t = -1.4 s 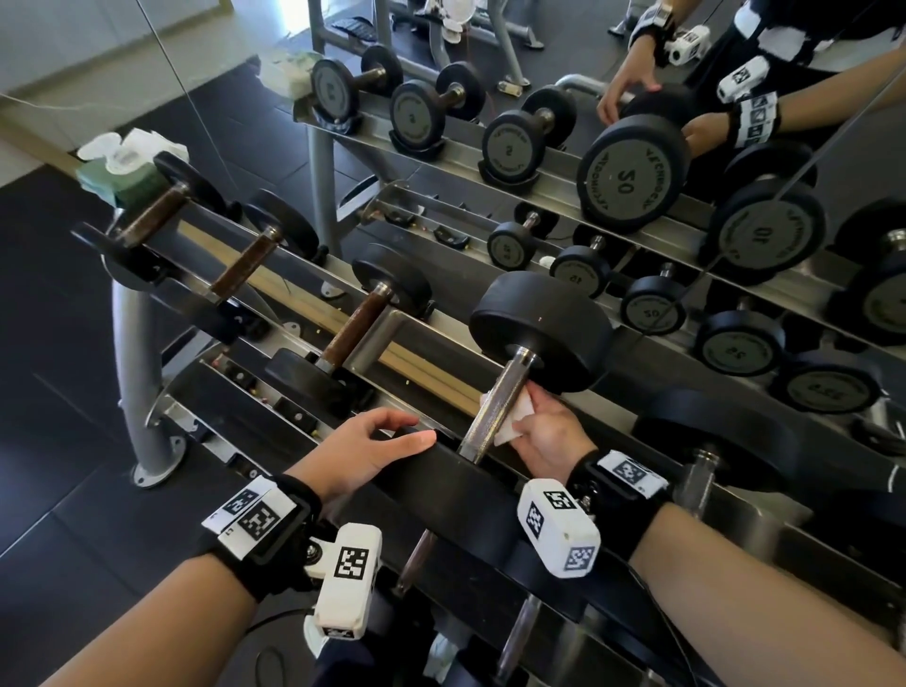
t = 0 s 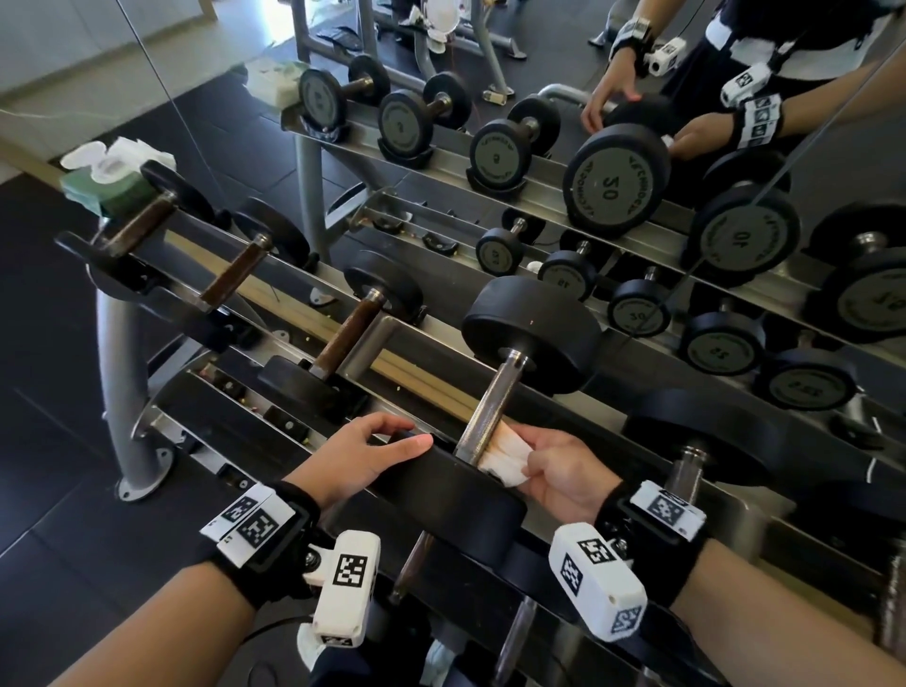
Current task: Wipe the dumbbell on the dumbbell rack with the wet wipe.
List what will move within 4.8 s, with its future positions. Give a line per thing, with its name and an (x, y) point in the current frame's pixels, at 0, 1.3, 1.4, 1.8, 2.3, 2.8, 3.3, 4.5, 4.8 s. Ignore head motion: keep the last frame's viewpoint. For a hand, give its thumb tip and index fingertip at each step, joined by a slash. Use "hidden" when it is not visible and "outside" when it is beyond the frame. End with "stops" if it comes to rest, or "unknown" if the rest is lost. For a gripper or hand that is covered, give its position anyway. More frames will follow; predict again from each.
white wet wipe: (504, 455) (537, 449) (541, 460) (633, 526) (774, 549) (730, 518) (668, 550) (678, 515) (662, 553)
left hand: (425, 437)/(419, 422) (436, 441)/(420, 433) (442, 441)/(433, 413) (622, 506)/(646, 497) (759, 544)/(747, 532) (676, 594)/(649, 562) (662, 602)/(634, 561) (655, 600)/(634, 560) (653, 599)/(632, 559)
right hand: (523, 476)/(492, 433) (575, 458)/(555, 436) (582, 462)/(570, 455) (637, 498)/(657, 493) (776, 558)/(762, 531) (746, 524)/(754, 520) (681, 558)/(657, 546) (740, 535)/(661, 497) (729, 597)/(651, 557)

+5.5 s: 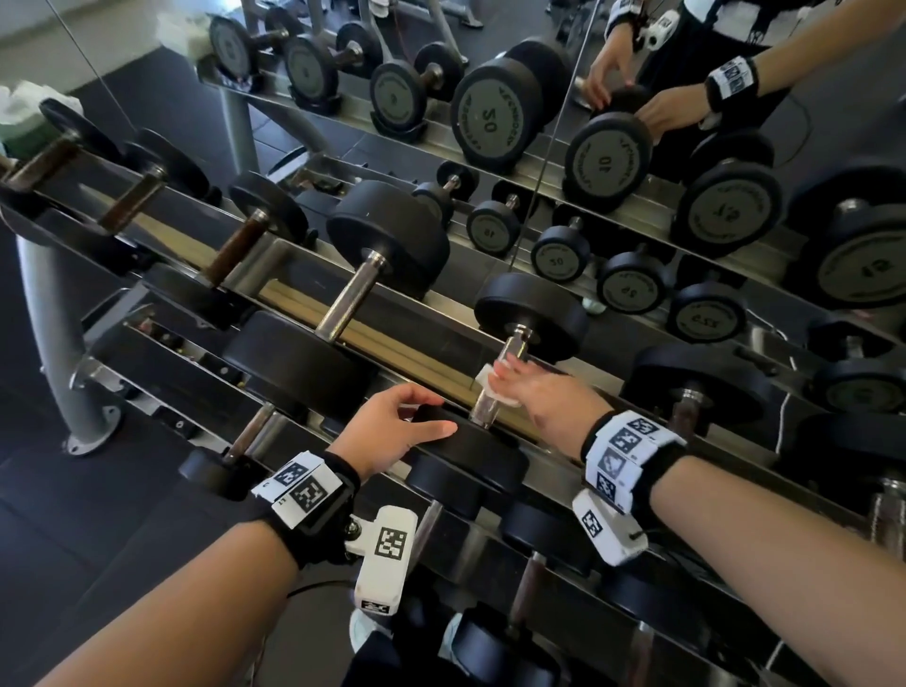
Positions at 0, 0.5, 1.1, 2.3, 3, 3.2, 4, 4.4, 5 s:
white wet wipe: (495, 384) (555, 394) (510, 404) (495, 417) (519, 407) (528, 376) (517, 414) (507, 413) (512, 399)
right hand: (540, 408)/(483, 374) (566, 396)/(565, 383) (512, 403)/(497, 395) (505, 429)/(485, 430) (521, 402)/(512, 375) (522, 375)/(514, 353) (511, 428)/(499, 401) (515, 429)/(489, 405) (511, 390)/(498, 378)

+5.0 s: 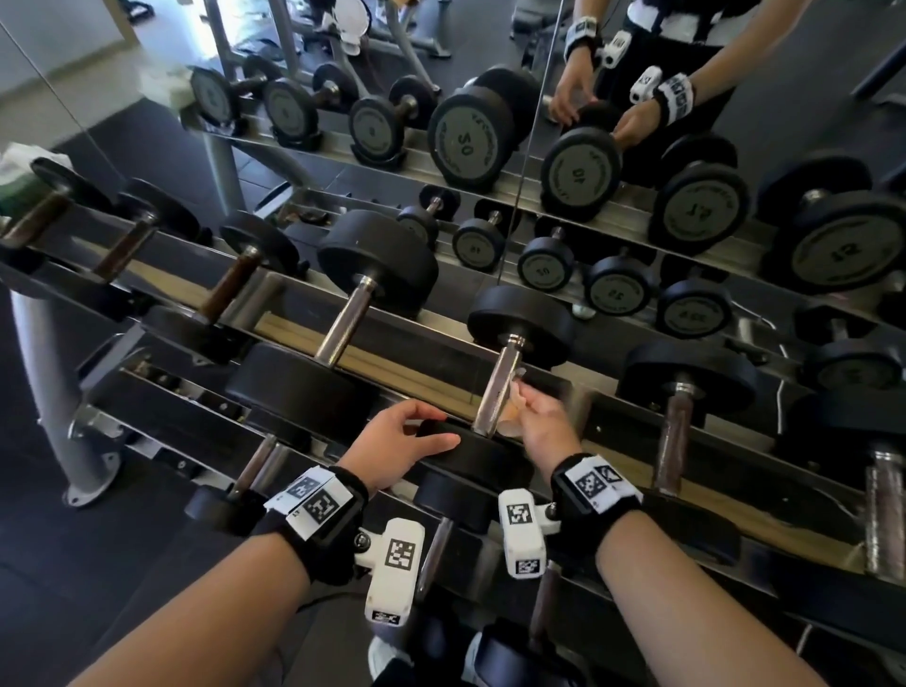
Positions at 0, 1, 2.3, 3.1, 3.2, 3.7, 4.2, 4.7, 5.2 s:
white wet wipe: (511, 408) (518, 377) (724, 424) (656, 461) (662, 436) (663, 444) (663, 438) (661, 441) (672, 450)
left hand: (455, 441)/(448, 418) (454, 440)/(446, 417) (665, 506)/(628, 469) (661, 498)/(613, 470) (670, 496)/(617, 471) (662, 500)/(615, 470) stops
right hand: (508, 400)/(495, 388) (517, 384)/(503, 362) (734, 424)/(706, 417) (693, 475)/(647, 479) (701, 449)/(659, 458) (710, 450)/(651, 455) (707, 455)/(649, 455) (720, 453)/(650, 446) (731, 464)/(666, 438)

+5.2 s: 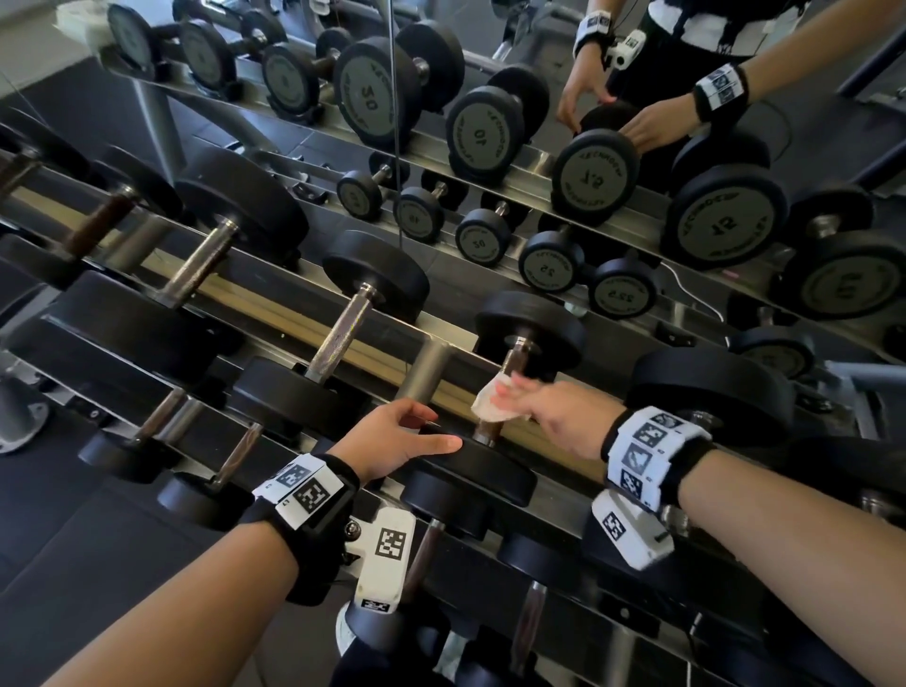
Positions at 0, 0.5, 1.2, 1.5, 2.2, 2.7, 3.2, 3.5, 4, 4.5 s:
white wet wipe: (495, 399) (522, 430) (525, 385) (522, 434) (533, 379) (554, 407) (525, 394) (519, 433) (514, 434) (522, 413)
right hand: (547, 415)/(493, 388) (542, 420)/(514, 410) (519, 385)/(504, 371) (519, 428)/(495, 420) (539, 388)/(515, 372) (567, 396)/(546, 382) (508, 400)/(527, 366) (520, 430)/(513, 402) (509, 437)/(503, 421) (519, 406)/(516, 393)

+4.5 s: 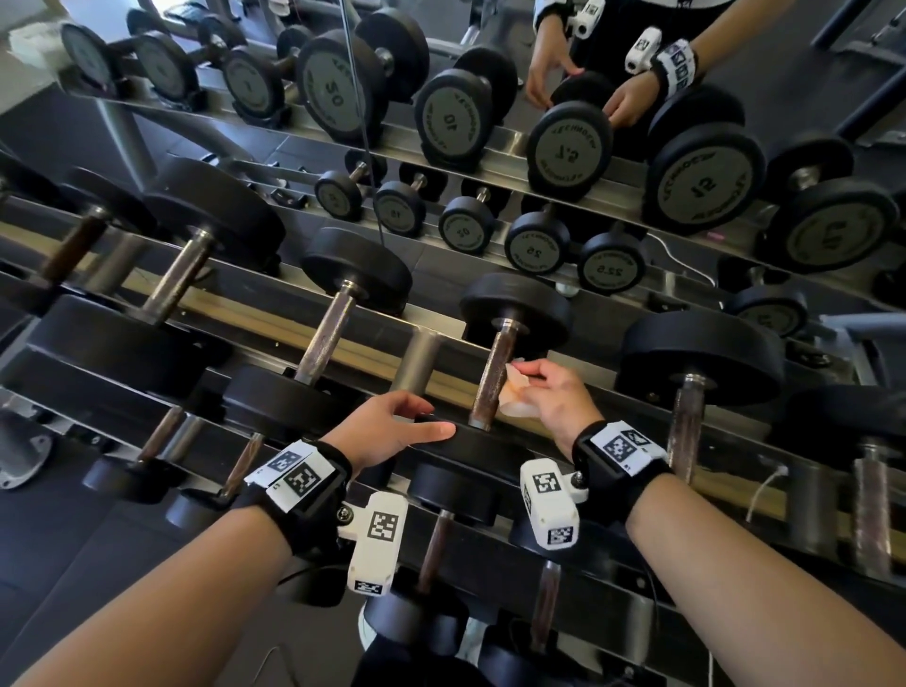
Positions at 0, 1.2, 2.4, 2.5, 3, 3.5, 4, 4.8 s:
white wet wipe: (515, 394) (494, 343) (469, 396) (465, 386) (476, 385) (480, 368) (470, 381) (476, 365)
left hand: (453, 432)/(435, 414) (452, 430)/(431, 408) (452, 426)/(428, 408) (452, 426)/(427, 407) (449, 425)/(424, 407) (449, 426)/(424, 405) (450, 427)/(424, 406) (449, 427)/(412, 393)
right hand: (512, 388)/(507, 374) (515, 352)/(488, 350) (478, 385)/(467, 401) (471, 365)/(461, 383) (489, 386)/(471, 396) (494, 370)/(481, 377) (482, 383)/(473, 387) (486, 376)/(479, 375)

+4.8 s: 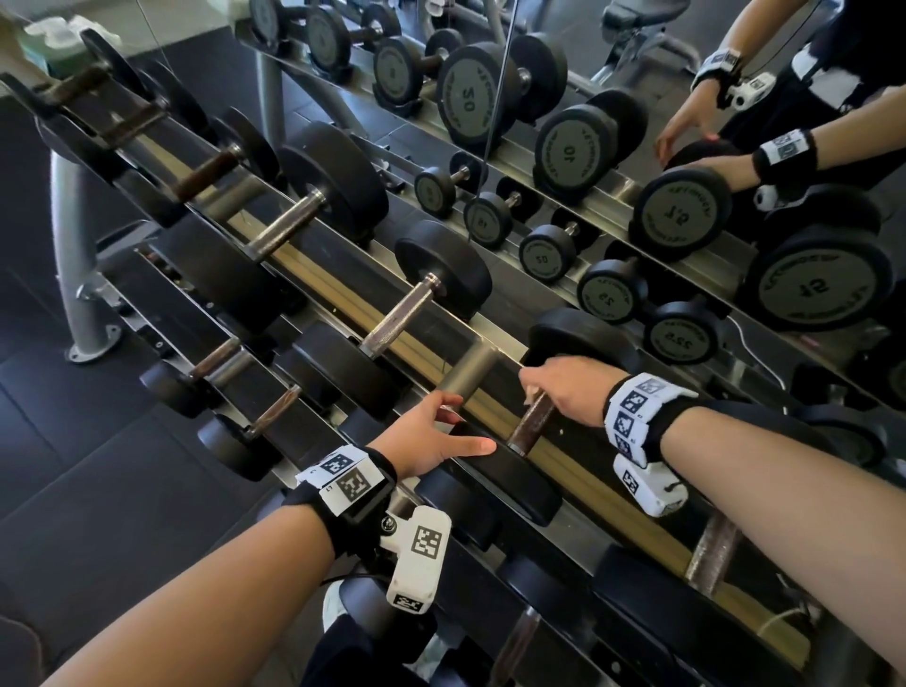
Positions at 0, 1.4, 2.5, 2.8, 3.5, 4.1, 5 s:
white wet wipe: (531, 392) (603, 425) (689, 528) (718, 566) (742, 573) (719, 508) (738, 512)
left hand: (491, 443)/(462, 399) (568, 415)/(560, 416) (702, 496)/(693, 470) (705, 528)/(722, 455) (734, 545)/(685, 533) (679, 595)/(636, 551) (697, 599)/(643, 556)
right hand: (538, 406)/(531, 403) (621, 399)/(626, 415) (713, 530)/(714, 519) (773, 541)/(817, 486) (758, 572)/(764, 559) (753, 511)/(708, 489) (765, 552)/(710, 524)

